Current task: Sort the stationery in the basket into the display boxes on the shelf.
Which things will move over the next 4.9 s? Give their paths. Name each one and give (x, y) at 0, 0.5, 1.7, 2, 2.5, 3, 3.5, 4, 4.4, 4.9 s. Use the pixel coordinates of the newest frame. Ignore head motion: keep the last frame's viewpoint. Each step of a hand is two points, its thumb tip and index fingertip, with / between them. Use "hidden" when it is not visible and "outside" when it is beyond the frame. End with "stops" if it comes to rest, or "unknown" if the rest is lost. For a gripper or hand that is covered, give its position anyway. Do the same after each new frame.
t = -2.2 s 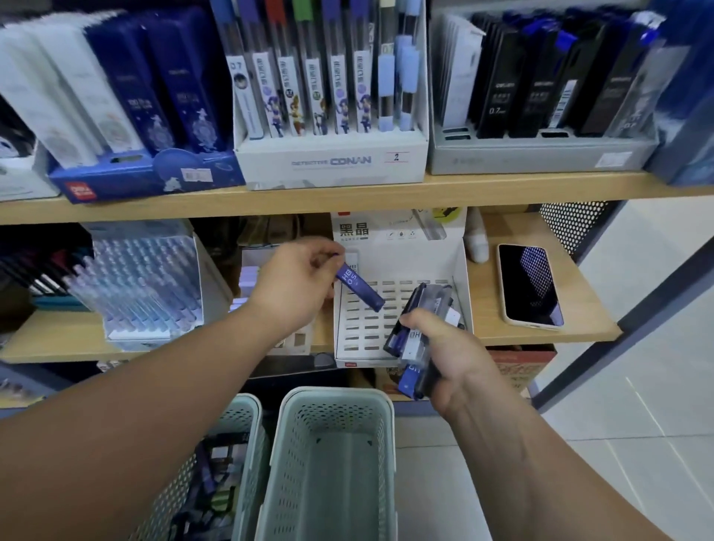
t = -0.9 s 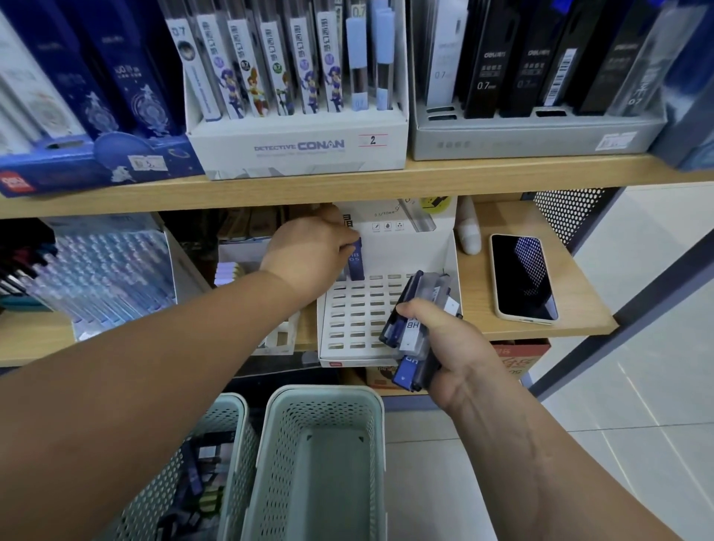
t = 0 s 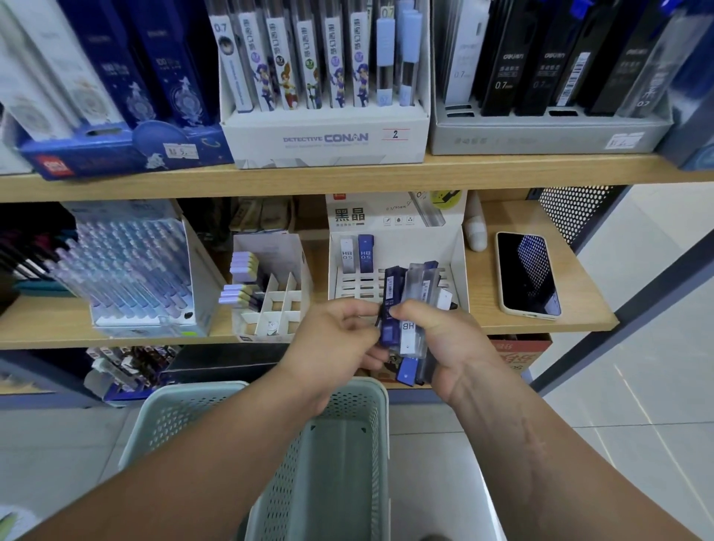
bunch of pencil lead cases: (412, 320) (405, 322) (424, 301) (434, 303) (449, 308) (459, 310) (461, 310) (459, 311) (450, 308) (423, 318)
black lead case: hidden hidden (384, 283) (371, 285) (375, 279) (388, 246) (389, 249) (384, 249) stops
blue lead case: hidden hidden (403, 281) (413, 281) (428, 286) (437, 289) (439, 289) (437, 290) (427, 286) (374, 285)
left hand: (372, 332)/(384, 311) (364, 317)/(380, 298) (365, 306)/(381, 284) (345, 292)/(364, 276) (372, 249)/(372, 246) (381, 233)/(381, 226) (386, 222)/(385, 217) (384, 224)/(377, 224) (392, 255)/(399, 257) (360, 318)/(375, 306)
right hand: (388, 316)/(387, 309) (373, 318)/(379, 312) (397, 297)/(403, 285) (404, 296)/(411, 284) (420, 301)/(425, 291) (431, 306)/(436, 290) (432, 304)/(437, 291) (431, 304)/(435, 288) (422, 303)/(426, 289) (388, 311)/(392, 300)

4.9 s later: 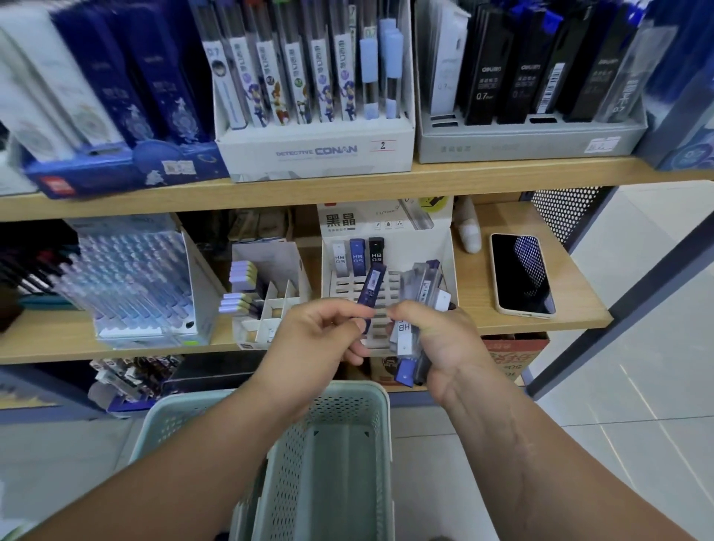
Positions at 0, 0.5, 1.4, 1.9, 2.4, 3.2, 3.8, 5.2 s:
bunch of pencil lead cases: (418, 320) (424, 317) (436, 315) (426, 314) (406, 316) (427, 313) (429, 312) (409, 316)
blue lead case: (370, 290) (351, 268) (358, 261) stops
clear lead case: hidden hidden hidden hidden (389, 303) (330, 266) (337, 265) (338, 266)
left hand: (357, 322)/(371, 310) (353, 276)/(360, 262) (349, 245)/(355, 239) (378, 266)/(381, 259) (389, 338)/(380, 324) (317, 246)/(322, 241) (335, 243)/(341, 244) (339, 309)/(339, 302)
right hand: (384, 315)/(388, 304) (388, 309)/(394, 302) (403, 305)/(409, 298) (392, 301)/(397, 296) (367, 298)/(372, 307) (394, 300)/(401, 290) (395, 300)/(398, 293) (374, 307)/(383, 304)

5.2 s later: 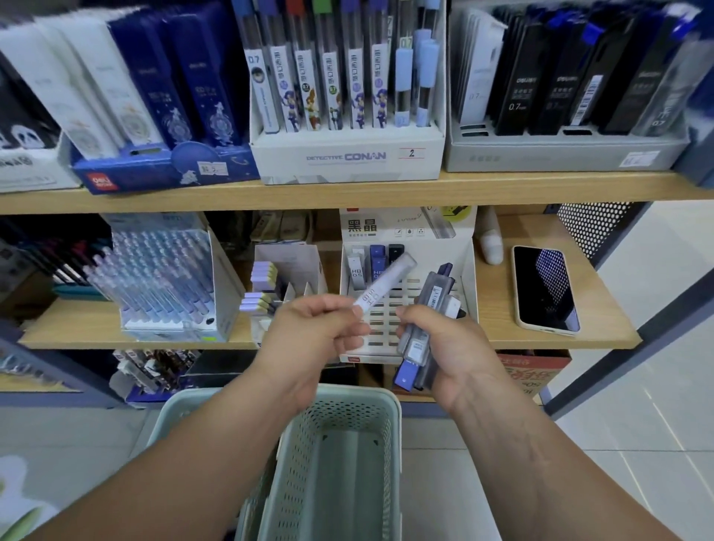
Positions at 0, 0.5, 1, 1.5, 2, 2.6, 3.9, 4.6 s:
bunch of pencil lead cases: (427, 325) (432, 325) (432, 324) (434, 325) (437, 323) (440, 324) (442, 322) (444, 316)
clear lead case: (384, 283) (350, 280) (357, 275) (359, 276) stops
left hand: (357, 314)/(357, 306) (340, 263)/(346, 257) (352, 249)/(360, 245) (357, 249)/(365, 244) (357, 258)/(366, 257) (352, 270)/(365, 262) (354, 305)/(357, 309) (357, 318)/(359, 319)
right hand: (392, 314)/(401, 311) (397, 310)/(404, 309) (396, 310)/(402, 307) (399, 310)/(408, 308) (404, 308)/(413, 302) (405, 305)/(415, 305) (410, 298)/(417, 300) (413, 290)/(429, 292)

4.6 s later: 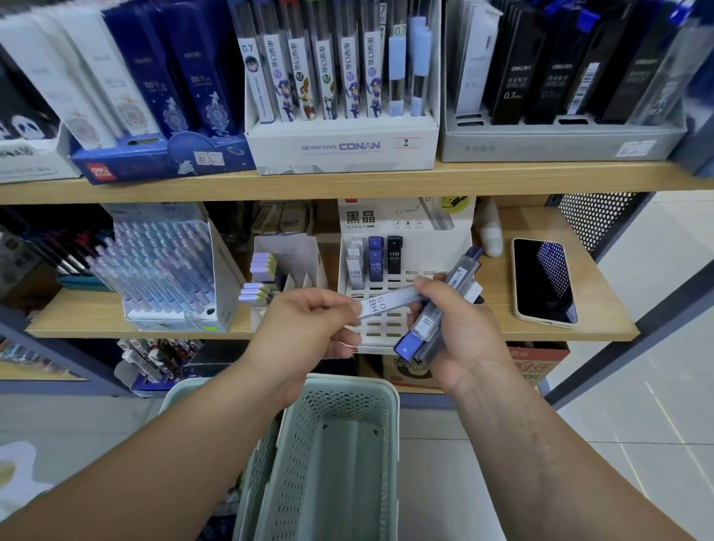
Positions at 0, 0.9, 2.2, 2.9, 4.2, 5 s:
bunch of pencil lead cases: (440, 307) (446, 314) (430, 321) (427, 320) (434, 311) (442, 310)
clear lead case: (390, 300) (353, 276) (355, 280) (355, 280) hidden hidden
clear lead case: hidden hidden (422, 305) (415, 277) (347, 285) (354, 284)
blue lead case: hidden hidden hidden (414, 318) (421, 311) (429, 311)
left hand: (354, 309)/(356, 309) (348, 259)/(359, 252) (415, 339)/(419, 338) (396, 308)/(409, 319) (349, 284)/(346, 265) (356, 272)/(354, 270)
right hand: (410, 280)/(425, 282) (414, 290)/(428, 290) (390, 285)/(399, 298) (392, 284)/(390, 294) (397, 291)/(404, 284) (405, 288)/(413, 282)

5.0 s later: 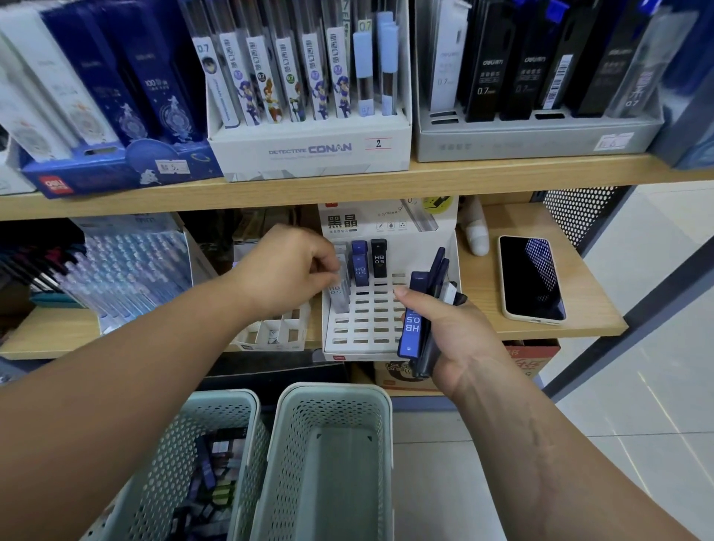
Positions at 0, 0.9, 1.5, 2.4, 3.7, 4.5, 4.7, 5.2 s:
bunch of pencil lead cases: (427, 313) (400, 329) (440, 326) (447, 324) (419, 334) (397, 343) (410, 336) (422, 340)
blue lead case: (414, 315) (352, 320) (325, 305) (334, 300) (360, 277) stops
blue lead case: hidden hidden hidden hidden hidden (387, 322) (403, 314) (414, 322)
left hand: (338, 277)/(337, 275) (347, 359)/(349, 349) (316, 288)/(322, 285) (331, 281)/(335, 279) (385, 243)/(385, 246) (316, 289)/(319, 279) (326, 302)/(320, 295) (346, 325)/(357, 302)
right hand: (388, 292)/(398, 285) (358, 303)/(368, 308) (401, 304)/(413, 303) (410, 298)/(423, 300) (381, 315)/(392, 314) (353, 321)/(355, 318) (371, 316)/(379, 309) (381, 299)/(386, 308)

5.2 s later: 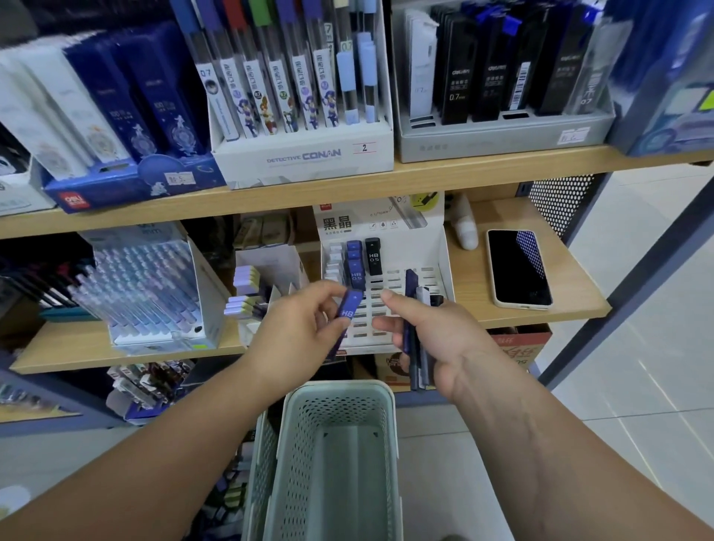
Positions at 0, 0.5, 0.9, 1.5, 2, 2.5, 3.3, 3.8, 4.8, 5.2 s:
bunch of pencil lead cases: (417, 328) (431, 324) (427, 323) (397, 344) (417, 333) (414, 341) (433, 331) (433, 331) (422, 332) (436, 333)
blue lead case: (345, 317) (355, 272) (355, 280) (356, 275) (356, 275) (356, 275) hidden hidden hidden hidden
blue lead case: (409, 311) (425, 306) (422, 306) (381, 329) (358, 305) (359, 343) (358, 284) (356, 289) (356, 291) hidden
black lead case: hidden hidden hidden hidden hidden hidden hidden hidden (376, 317) (391, 298)
left hand: (346, 319)/(355, 297) (343, 263)/(347, 256) (345, 268)/(352, 261) (367, 292)/(375, 288) (319, 315)/(318, 297) (363, 338)/(374, 296) (352, 276)/(357, 263) (349, 282)/(354, 269) (335, 316)/(345, 311) (366, 299)/(370, 269)
right hand: (377, 291)/(383, 301) (396, 291)/(400, 293) (393, 281)/(398, 292) (353, 322)/(361, 325) (380, 305)/(376, 304) (371, 316)/(371, 322) (399, 295)/(404, 297) (399, 294)/(404, 295) (389, 281)/(399, 295) (402, 291)/(406, 303)

